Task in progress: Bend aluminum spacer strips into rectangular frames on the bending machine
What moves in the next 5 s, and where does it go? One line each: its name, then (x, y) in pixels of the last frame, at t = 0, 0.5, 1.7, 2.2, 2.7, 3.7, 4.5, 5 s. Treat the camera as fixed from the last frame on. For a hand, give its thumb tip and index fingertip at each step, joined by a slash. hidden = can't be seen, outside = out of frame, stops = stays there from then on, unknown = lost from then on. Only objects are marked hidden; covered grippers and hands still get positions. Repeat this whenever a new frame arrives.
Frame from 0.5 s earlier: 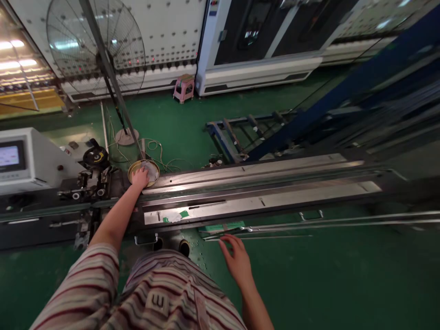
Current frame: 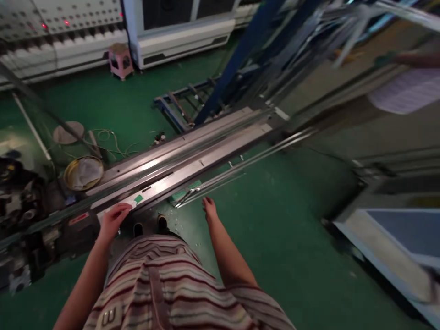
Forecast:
rectangular aluminum spacer frame: (241, 167) (245, 165) (294, 157) (229, 148) (191, 145) (180, 163) (114, 195) (81, 209)
left hand: (129, 209)/(131, 208) (131, 215)/(130, 211) (197, 195)/(199, 178) unknown

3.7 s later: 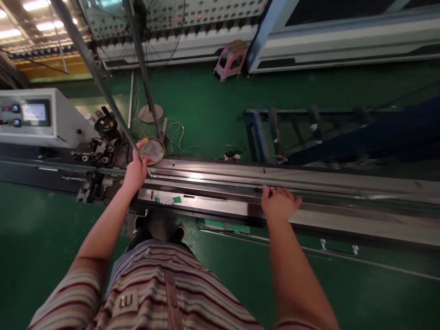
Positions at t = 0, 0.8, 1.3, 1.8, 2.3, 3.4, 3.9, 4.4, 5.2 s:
rectangular aluminum spacer frame: (241, 186) (70, 168) (88, 166) (18, 164) (6, 167) (122, 160) (206, 178) (151, 177) (100, 165)
left hand: (148, 161)/(141, 144) (62, 155)/(59, 144) unknown
right hand: (266, 188)/(268, 190) (166, 176)/(176, 181) (172, 174)/(187, 171) (136, 165)/(134, 168) (94, 164)/(94, 168) (363, 112)/(390, 65) unknown

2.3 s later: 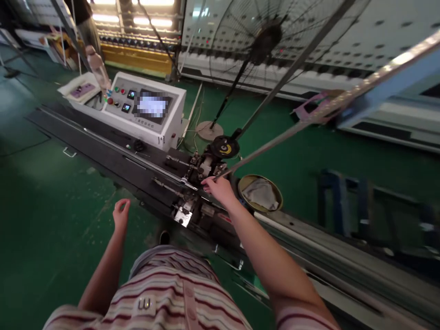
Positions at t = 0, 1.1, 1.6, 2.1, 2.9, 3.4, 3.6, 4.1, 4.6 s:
rectangular aluminum spacer frame: (158, 165) outside outside (382, 279) (238, 202) (271, 217) (250, 207) (215, 200) (171, 181)
left hand: (129, 202)/(128, 202) (290, 207)/(251, 178) (353, 238)/(335, 205) (264, 200)/(251, 173) unknown

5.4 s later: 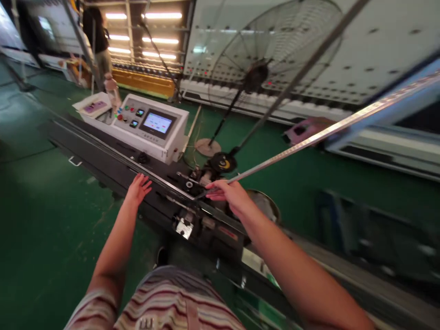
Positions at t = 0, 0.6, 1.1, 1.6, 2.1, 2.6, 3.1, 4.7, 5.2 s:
rectangular aluminum spacer frame: (196, 194) (424, 290) outside (412, 315) (285, 243) (208, 200) (206, 196) (389, 272) outside
left hand: (145, 175)/(142, 173) (279, 209)/(241, 178) (369, 251)/(345, 212) (293, 221)/(297, 196) (202, 177)/(202, 156) unknown
right hand: (212, 185)/(207, 188) outside unknown

